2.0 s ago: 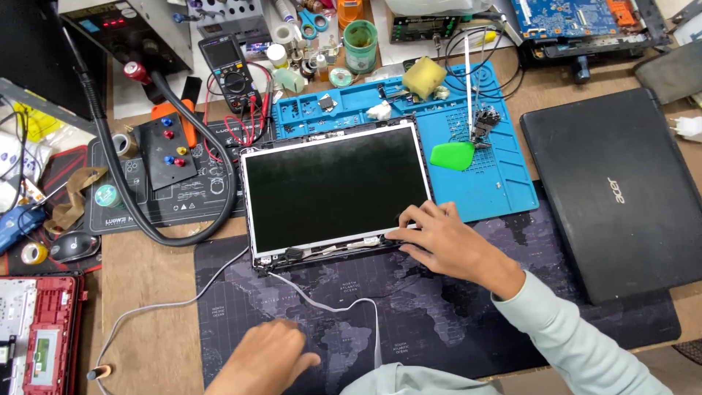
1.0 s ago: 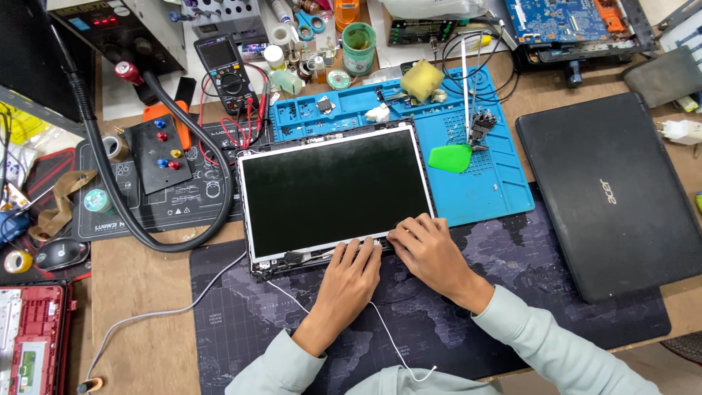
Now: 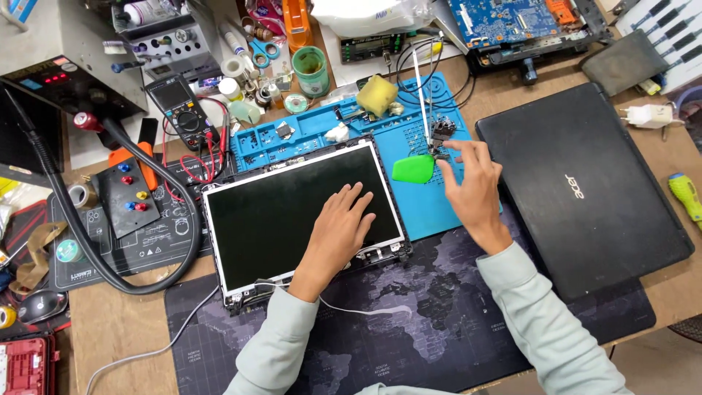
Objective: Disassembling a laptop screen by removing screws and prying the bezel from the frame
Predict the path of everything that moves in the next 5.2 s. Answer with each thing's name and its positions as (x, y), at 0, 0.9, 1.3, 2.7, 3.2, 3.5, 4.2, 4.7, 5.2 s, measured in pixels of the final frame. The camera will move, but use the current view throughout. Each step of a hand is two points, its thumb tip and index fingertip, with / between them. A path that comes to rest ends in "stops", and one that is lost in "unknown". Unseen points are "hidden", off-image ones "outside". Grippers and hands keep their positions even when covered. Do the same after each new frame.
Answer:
metal hinge with long rail: (435, 151) (435, 151) (435, 151) (421, 239) (402, 250) stops
metal hinge with long rail: (433, 142) (443, 158) (466, 153) stops
left hand: (374, 215)/(371, 196) (375, 220)/(371, 196) (375, 220)/(371, 196) (321, 239)/(323, 208) (373, 189)/(381, 170) (372, 191)/(383, 171) (372, 192)/(383, 174) (372, 193)/(384, 174) (401, 247)/(386, 176)
right hand: (440, 162)/(445, 146) (446, 166)/(448, 161) (467, 162)/(467, 161) (428, 257)/(421, 256) (416, 260)/(407, 257) (415, 259)/(405, 257) (418, 260)/(409, 257) stops

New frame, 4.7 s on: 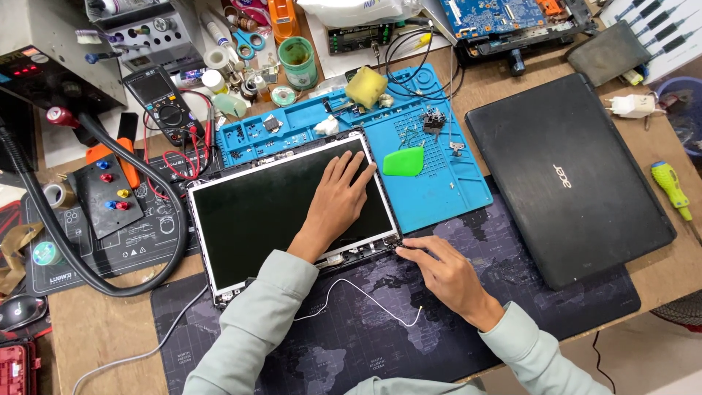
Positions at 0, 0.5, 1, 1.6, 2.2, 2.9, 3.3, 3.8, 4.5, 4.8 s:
black screwdriver with blue cap: (99, 57) (99, 57) (99, 57) (99, 57) (99, 57) (99, 57) (99, 57) (92, 57) (224, 50) (367, 132)
left hand: (364, 187)/(375, 167) (394, 241)/(377, 169) (391, 242)/(375, 172) (330, 219)/(328, 182) (257, 196)/(271, 199) (157, 137)/(160, 127) (108, 123)/(117, 116) (108, 122)/(122, 119) (172, 133)/(182, 136) (237, 169)/(235, 157)
right hand: (414, 253)/(398, 254) (414, 252)/(400, 255) (405, 256)/(398, 258) (380, 232)/(374, 227) (342, 240)/(341, 235) (303, 223)/(306, 215) (123, 90)/(94, 68) (76, 58)/(70, 50) (182, 55)/(182, 46) (354, 132)/(349, 130)

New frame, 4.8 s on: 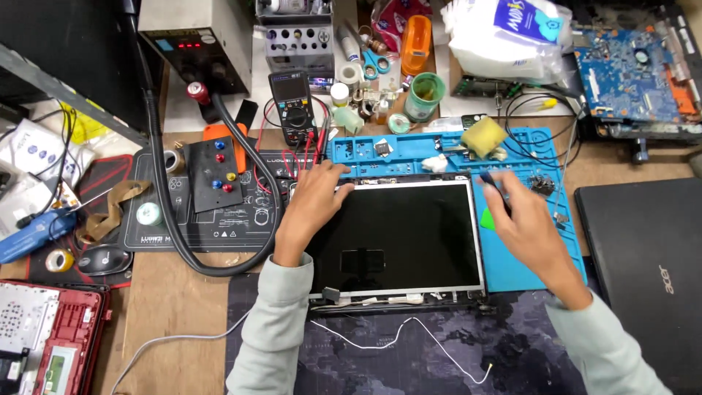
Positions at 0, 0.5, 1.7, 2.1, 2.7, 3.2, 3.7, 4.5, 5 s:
black screwdriver with blue cap: (495, 189) (505, 257) (538, 251) (557, 254) (538, 222) (542, 217) (536, 189) (530, 181) (530, 184)
green plastic pry tool: (487, 219) (487, 219) (487, 219) (487, 219) (487, 219) (500, 224) (495, 197) (495, 194) (489, 195)
left hand: (351, 187)/(350, 174) (336, 192)/(337, 180) (368, 152)/(366, 148) (367, 149)/(368, 150) (381, 152)/(384, 153) (443, 197)/(451, 187) (436, 197)/(450, 185) (434, 196)/(447, 179) (437, 188)/(446, 182)
right hand: (492, 189)/(482, 184) (491, 258)/(488, 256) (518, 248)/(514, 241) (536, 248)/(531, 240) (518, 233)/(531, 205) (522, 230)/(536, 223) (521, 191)/(525, 191) (515, 186)/(520, 185) (508, 189)/(513, 185)

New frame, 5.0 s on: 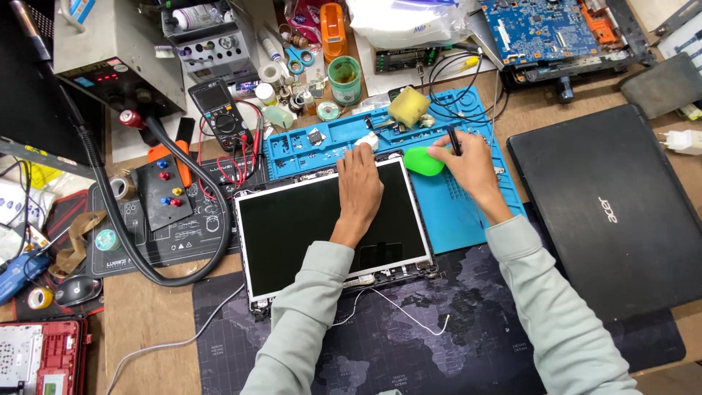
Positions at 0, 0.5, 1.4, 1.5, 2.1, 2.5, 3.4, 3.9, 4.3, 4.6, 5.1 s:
laptop screen assembly: (331, 228) (331, 228) (331, 228) (331, 228) (331, 228) (330, 229) (330, 230) (337, 234) (345, 246) stops
black screwdriver with blue cap: (455, 143) (425, 150) (444, 173) (440, 175) (438, 173) (461, 140) (482, 133) (512, 136) (550, 157) (554, 157) (551, 150)
green plastic pry tool: (422, 161) (414, 173) (415, 170) (415, 170) (415, 170) (415, 170) (415, 170) (427, 168) (428, 182) (429, 184) (432, 186)
metal hinge with long rail: (430, 269) (430, 269) (430, 269) (430, 269) (430, 269) (430, 271) (429, 275) (437, 294) (428, 341) stops
left hand: (365, 164)/(371, 156) (368, 157)/(371, 157) (351, 183)/(357, 183) (351, 185)/(357, 185) (358, 177)/(363, 181) (380, 155)/(384, 145) (408, 149)/(410, 147) (416, 144)/(416, 145) (419, 146)/(420, 149) (420, 150)/(419, 152) (420, 155)/(422, 153)
right hand: (432, 151)/(437, 147) (404, 156)/(409, 155) (480, 169)/(486, 160) (474, 171)/(481, 163) (466, 166)/(479, 163) (503, 128)/(532, 121) (520, 125)/(552, 118) (550, 126)/(588, 117) (601, 150)/(678, 144) (596, 159)/(680, 154) (592, 145)/(673, 133)

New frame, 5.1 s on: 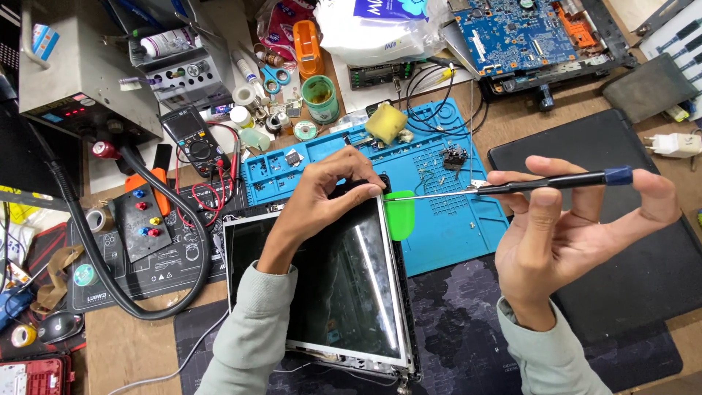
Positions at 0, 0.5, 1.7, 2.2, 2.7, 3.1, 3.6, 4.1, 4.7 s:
laptop screen assembly: (319, 278) (319, 277) (318, 276) (317, 276) (316, 274) (315, 273) (311, 270) stops
black screwdriver with blue cap: (507, 188) (511, 186) (504, 190) (502, 189) (498, 173) (491, 169) (481, 162) (474, 161) (468, 155)
green plastic pry tool: (400, 215) (401, 213) (403, 212) (404, 213) (405, 212) (403, 208) (401, 203) stops
metal hinge with long rail: (407, 380) (407, 379) (408, 372) (408, 371) (407, 370) (405, 366) (404, 354) (405, 348) (403, 343)
right hand: (549, 182)/(626, 175) (561, 181)/(637, 176) (552, 183)/(621, 182) (547, 183)/(614, 182) (541, 164)/(608, 152) (544, 156)/(600, 142) (533, 149)/(577, 135) (530, 144)/(569, 134) (522, 140)/(557, 130)

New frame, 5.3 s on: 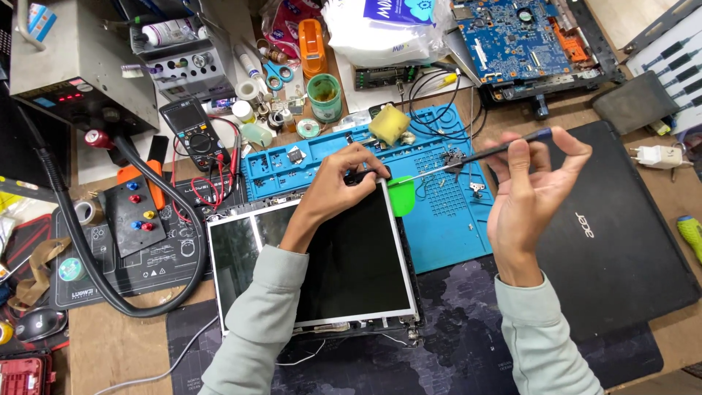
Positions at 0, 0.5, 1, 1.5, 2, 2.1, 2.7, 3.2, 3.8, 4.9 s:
laptop screen assembly: (310, 260) (310, 259) (315, 262) (316, 261) (317, 263) (317, 263) (315, 264) (323, 284) (326, 308) (324, 310)
black screwdriver with blue cap: (469, 159) (472, 159) (478, 167) (482, 183) (484, 177) (483, 181) (484, 178) (515, 203) (554, 289) (558, 300)
green plastic pry tool: (401, 196) (401, 195) (405, 202) (405, 202) (405, 203) (404, 204) (405, 205) (414, 228) (415, 274) (411, 282)
metal hinge with long rail: (412, 328) (411, 328) (412, 337) (412, 341) (413, 343) (413, 342) (412, 345) hidden hidden hidden
left hand: (371, 176)/(388, 177) (371, 173)/(387, 176) (380, 180)/(393, 182) (385, 179)/(391, 178) (386, 179)/(392, 178) (386, 179)/(392, 178) (386, 180)/(390, 180) (395, 198)/(400, 197) (396, 236)/(402, 238) (391, 239)/(396, 241)
right hand: (521, 142)/(552, 139) (517, 146)/(552, 138) (517, 148)/(559, 149) (522, 171)/(572, 179) (531, 172)/(572, 165) (528, 170)/(573, 175) (526, 168)/(574, 167) (530, 206)/(627, 198) (593, 299)/(665, 311) (628, 322)/(642, 317)

